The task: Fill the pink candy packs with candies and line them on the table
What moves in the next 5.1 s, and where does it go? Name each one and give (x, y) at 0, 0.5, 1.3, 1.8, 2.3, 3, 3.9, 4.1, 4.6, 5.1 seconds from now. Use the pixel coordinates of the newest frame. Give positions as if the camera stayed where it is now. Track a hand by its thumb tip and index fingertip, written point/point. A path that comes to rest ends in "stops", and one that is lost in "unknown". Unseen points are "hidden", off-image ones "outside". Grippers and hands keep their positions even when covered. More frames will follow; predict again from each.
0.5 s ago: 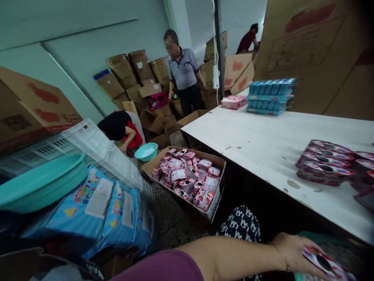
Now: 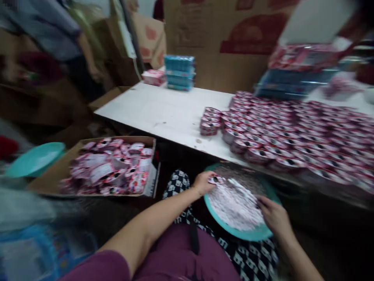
pink oval candy pack: (217, 180) (225, 187) (214, 159) (210, 134) stops
pink oval candy pack: hidden hidden hidden hidden hidden (171, 158) (231, 184) (229, 183) (222, 175) (220, 176)
narrow metal scoop: (244, 192) (248, 195) (256, 208) (246, 205) (238, 203) hidden (253, 191) (255, 192) (246, 205) (248, 193)
left hand: (218, 187)/(219, 177) (225, 191)/(229, 184) (221, 165)/(218, 155) (191, 135)/(185, 126) (147, 169)/(151, 157) (170, 161)/(169, 153) (226, 187)/(233, 181) (226, 187)/(231, 180) (222, 181)/(221, 172) (220, 181)/(218, 172)
right hand: (263, 203)/(255, 200) (262, 199)/(255, 200) (276, 218)/(265, 213) unknown

